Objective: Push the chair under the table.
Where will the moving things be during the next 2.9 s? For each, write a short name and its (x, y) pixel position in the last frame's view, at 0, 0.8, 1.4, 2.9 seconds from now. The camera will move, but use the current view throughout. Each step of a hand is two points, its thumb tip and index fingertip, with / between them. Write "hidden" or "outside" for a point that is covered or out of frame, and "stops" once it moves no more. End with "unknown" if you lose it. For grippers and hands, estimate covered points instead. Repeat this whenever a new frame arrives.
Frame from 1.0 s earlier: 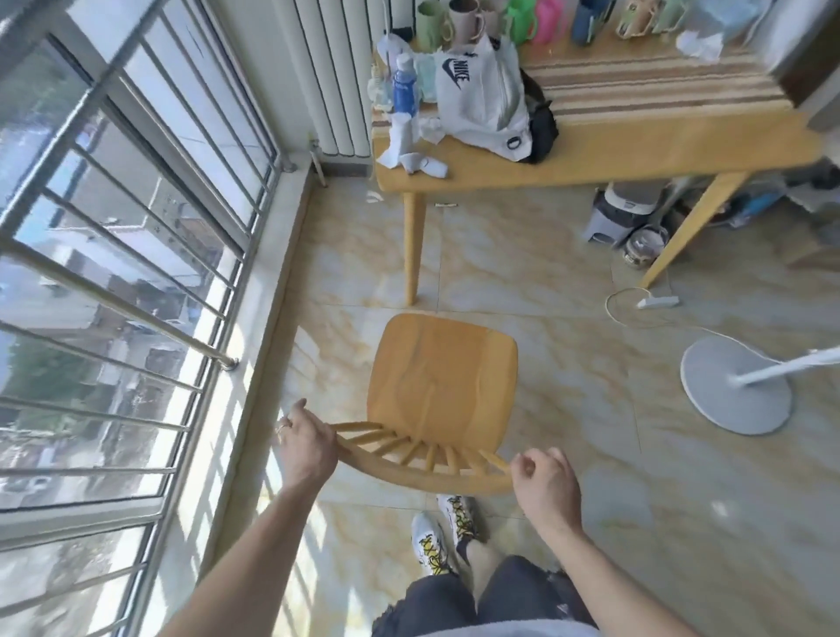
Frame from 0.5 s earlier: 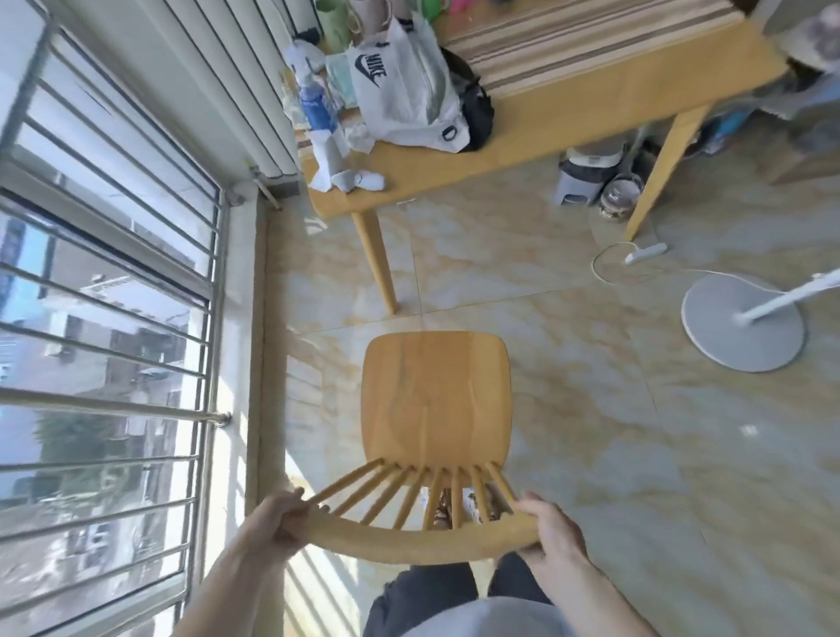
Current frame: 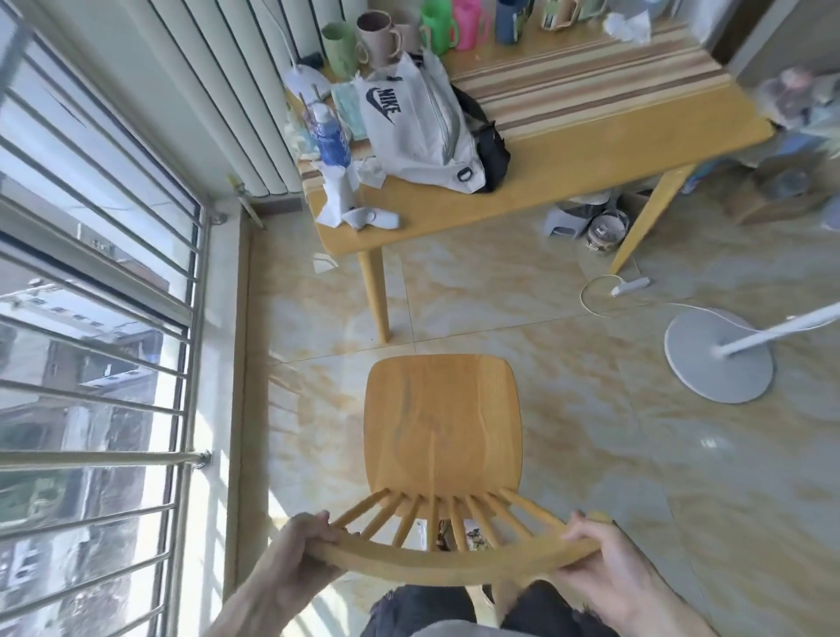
wooden spindle-back chair: (444, 466) (524, 256) (591, 166) (593, 177)
left hand: (342, 545)/(335, 517) (458, 281)/(446, 276) (535, 179)/(552, 145) (554, 172)/(537, 202)
right hand: (553, 542)/(569, 519) (647, 256)/(657, 250) (656, 162)/(657, 154) (644, 153)/(648, 180)

